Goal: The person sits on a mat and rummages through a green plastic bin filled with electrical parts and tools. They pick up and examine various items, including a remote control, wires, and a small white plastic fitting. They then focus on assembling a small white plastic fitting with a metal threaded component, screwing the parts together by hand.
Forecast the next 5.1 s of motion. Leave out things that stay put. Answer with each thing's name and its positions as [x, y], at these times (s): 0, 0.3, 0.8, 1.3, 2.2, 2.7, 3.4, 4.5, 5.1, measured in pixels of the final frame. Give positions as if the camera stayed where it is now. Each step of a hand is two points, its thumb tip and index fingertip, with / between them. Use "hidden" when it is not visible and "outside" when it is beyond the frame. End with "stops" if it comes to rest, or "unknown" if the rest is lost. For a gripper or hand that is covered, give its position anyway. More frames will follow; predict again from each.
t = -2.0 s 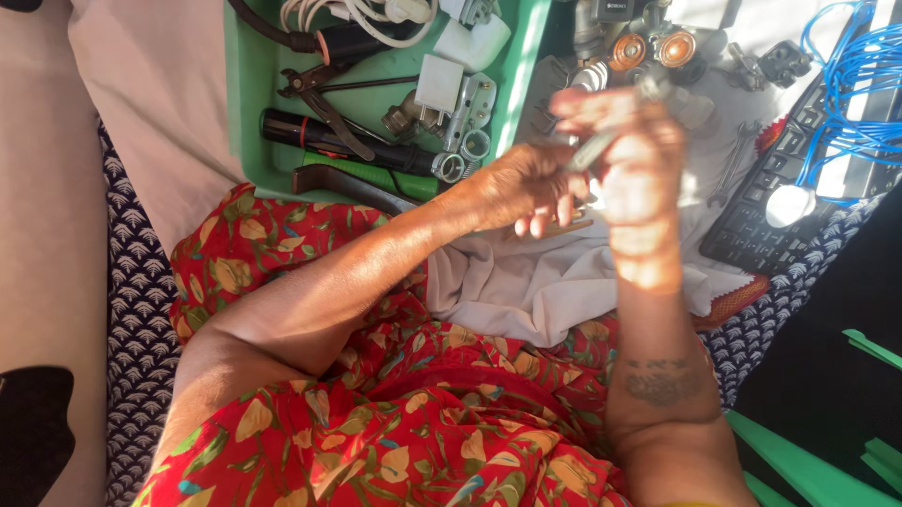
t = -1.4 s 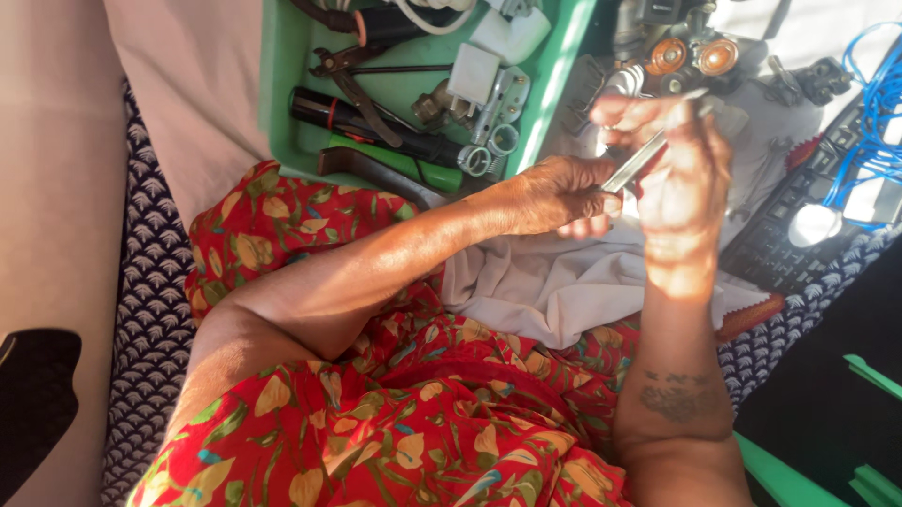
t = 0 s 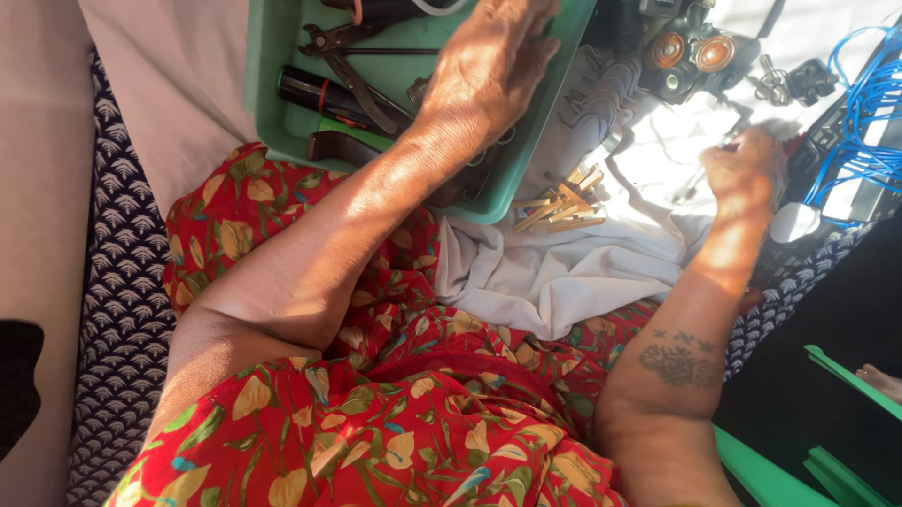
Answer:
silver open-ended spanner: [709, 169] [662, 137] [614, 130] [430, 69] [347, 36] stops
black valve with two copper discs: [691, 55] [691, 55] [691, 55] [691, 55] [669, 25] [655, 39] [644, 18] stops
left hand: [552, 45]/[549, 6] [624, 137]/[619, 102] [614, 153]/[616, 150] [399, 57]/[391, 52] [559, 90]/[562, 69] [557, 97]/[567, 75] [599, 21]/[586, 5] outside [428, 0]/outside
right hand: [712, 148]/[731, 142] [692, 121]/[692, 123] [663, 84]/[656, 96] [759, 70]/[748, 87] [692, 73]/[694, 27] [689, 75]/[698, 14] outside outside [501, 19]/[502, 4]

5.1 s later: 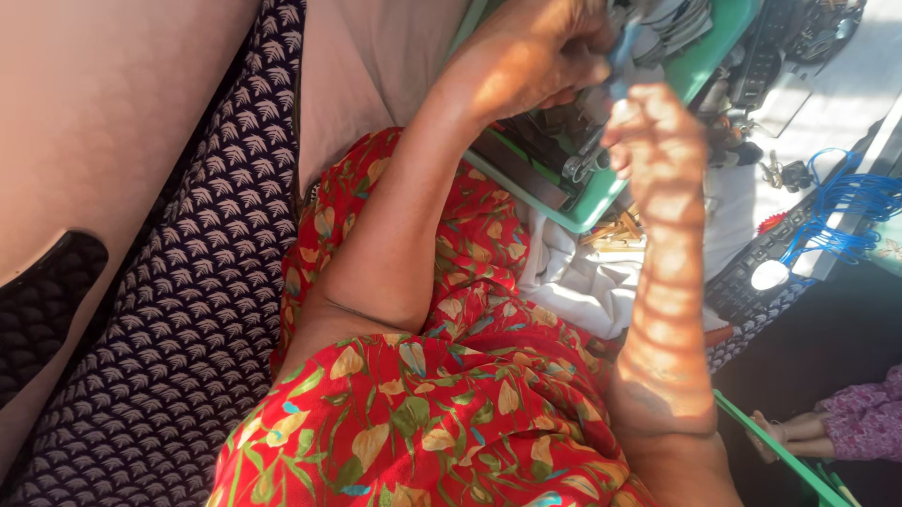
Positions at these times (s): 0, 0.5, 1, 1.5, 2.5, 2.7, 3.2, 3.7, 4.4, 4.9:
blue-handled pliers: [620, 63] [557, 104] hidden hidden hidden hidden hidden hidden [585, 79] [585, 79]
large white power adapter: [782, 104] [782, 104] [782, 104] [782, 104] [830, 134] [802, 139] [744, 115] [673, 84] [642, 90] [643, 95]
left hand: [589, 78]/[590, 65] [550, 88]/[552, 86] [561, 54]/[582, 30] [608, 79]/[606, 51] unknown
right hand: [627, 110]/[626, 96] [570, 140]/[575, 137] [532, 119]/[539, 106] [570, 163]/[567, 149] [834, 144]/[849, 138] [833, 153]/[825, 134] [616, 101]/[648, 71] [646, 117]/[710, 77] [691, 49]/[677, 21] [692, 48]/[679, 40]

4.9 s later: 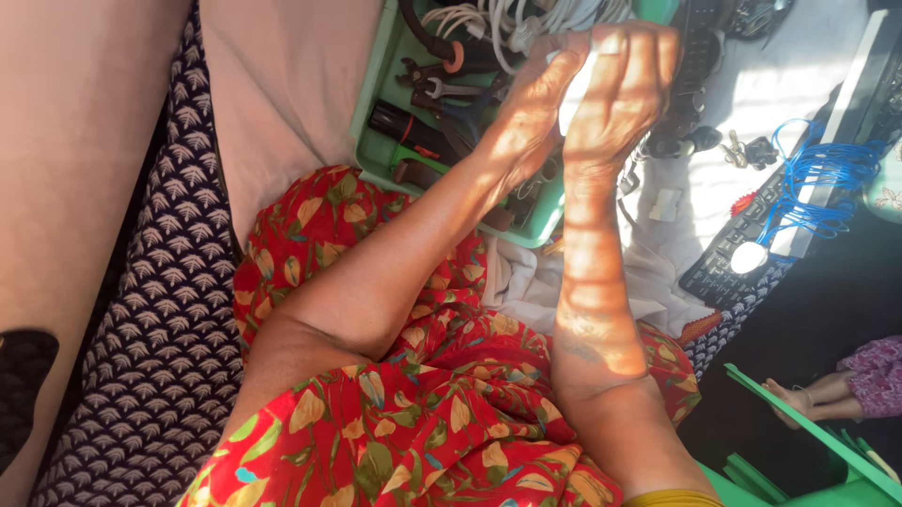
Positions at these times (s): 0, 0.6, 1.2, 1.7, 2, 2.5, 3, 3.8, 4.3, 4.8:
large white power adapter: [576, 92] [603, 65] [610, 80] stops
black remote control: [700, 45] [700, 45] [700, 45] [686, 68] [677, 83] [688, 69] [693, 65] [645, 59] [601, 53] [601, 53]
left hand: [584, 37]/[604, 31] [605, 60]/[608, 14] [598, 89]/[600, 49] [608, 18]/[610, 11] outside/[539, 31] outside/[540, 19] outside/[545, 19] [599, 50]/[583, 21] [577, 53]/[566, 35] outside/[584, 10]
right hand: [614, 41]/[602, 33] [598, 75]/[636, 35] [691, 80]/[729, 58] [725, 95]/[747, 66] [643, 134]/[687, 74] [657, 93]/[698, 36] [656, 99]/[708, 44] [561, 67]/[581, 63] [668, 94]/[684, 84] [707, 109]/[696, 84]

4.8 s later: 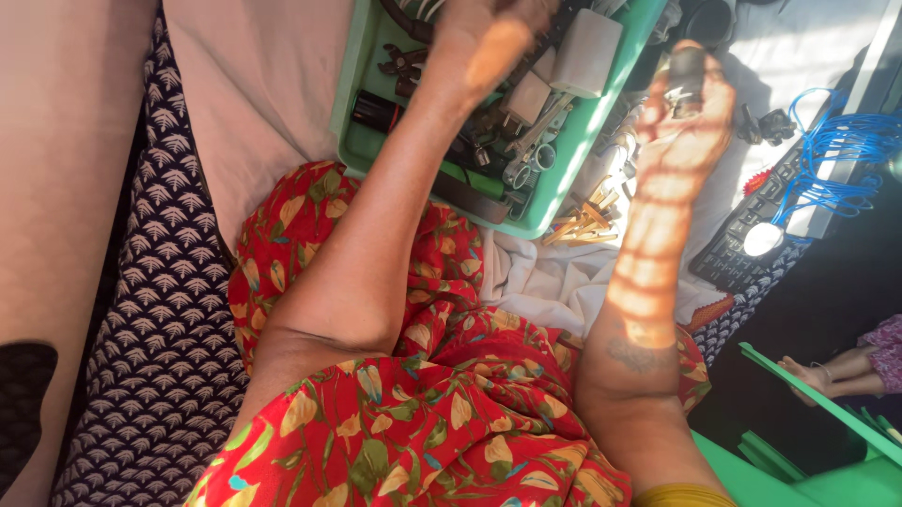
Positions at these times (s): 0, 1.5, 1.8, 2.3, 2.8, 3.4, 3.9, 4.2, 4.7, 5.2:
small black cylindrical part: [685, 77] [524, 203] stops
round black pump with white nozzle: [708, 20] [708, 20] [708, 20] [727, 32] [583, 143] [551, 147] [541, 150] stops
left hand: outside [573, 123]/[568, 86] [578, 119]/[566, 89] [581, 105]/[571, 74] [576, 92]/[565, 77] [574, 99]/[557, 81] [573, 94]/[558, 78] [575, 87]/[558, 64] [575, 77]/[557, 58] [577, 62]/[556, 36]
right hand: [703, 73]/[690, 46] [525, 186]/[539, 173] [683, 89]/[695, 73] [697, 42]/[766, 11] [563, 166]/[618, 115] [544, 169]/[577, 119] [671, 70]/[680, 49] [666, 2]/[661, 2] [677, 42]/[671, 39] [682, 52]/[683, 46]

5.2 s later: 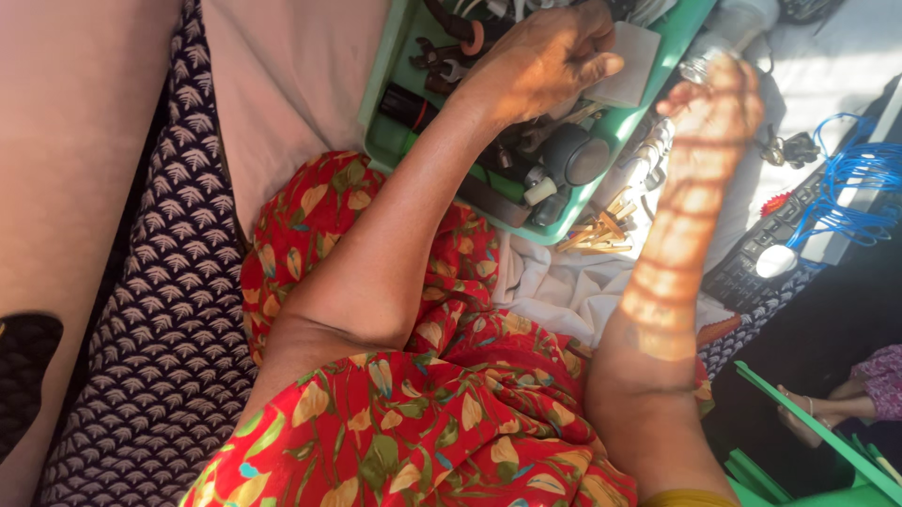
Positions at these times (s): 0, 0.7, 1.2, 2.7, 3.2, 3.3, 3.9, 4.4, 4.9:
translucent plastic fitting with metal thread: [724, 39] [594, 102] [592, 128] [508, 152] stops
dark grey rounded device: hidden outside outside hidden hidden hidden [605, 119] [589, 107] [578, 109]
left hand: [618, 66]/[598, 38] [636, 38]/[603, 32] [642, 98]/[621, 82] unknown
right hand: [721, 65]/[722, 60] [564, 101]/[624, 62] [572, 174]/[563, 145] [635, 163]/[629, 139] unknown

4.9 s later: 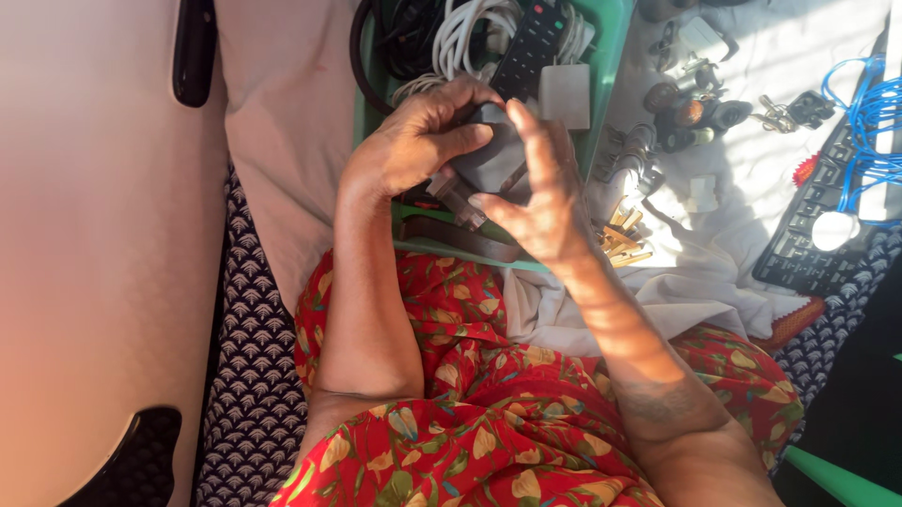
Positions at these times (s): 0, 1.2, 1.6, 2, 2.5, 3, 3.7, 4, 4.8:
translucent plastic fitting with metal thread: [458, 197] [458, 197] [444, 211] [435, 206] [433, 209] [418, 218] stops
dark grey rounded device: [489, 149] [423, 113] [423, 118] [424, 119] [418, 123] [428, 174] [400, 188] [414, 189] [371, 191]
left hand: [491, 131]/[503, 103] [373, 45]/[407, 63] [374, 46]/[405, 55] [381, 49]/[402, 60] [381, 51]/[401, 58] [436, 106]/[431, 108] [409, 59]/[407, 69] [428, 65]/[423, 58] [468, 78]/[454, 75]
right hand: [484, 192]/[517, 111] [472, 200]/[465, 158] [461, 233]/[453, 201] [458, 229]/[451, 197] [462, 225]/[458, 195] [461, 184]/[465, 150] [424, 182]/[391, 166] [429, 160]/[414, 129] [633, 44]/[632, 24]

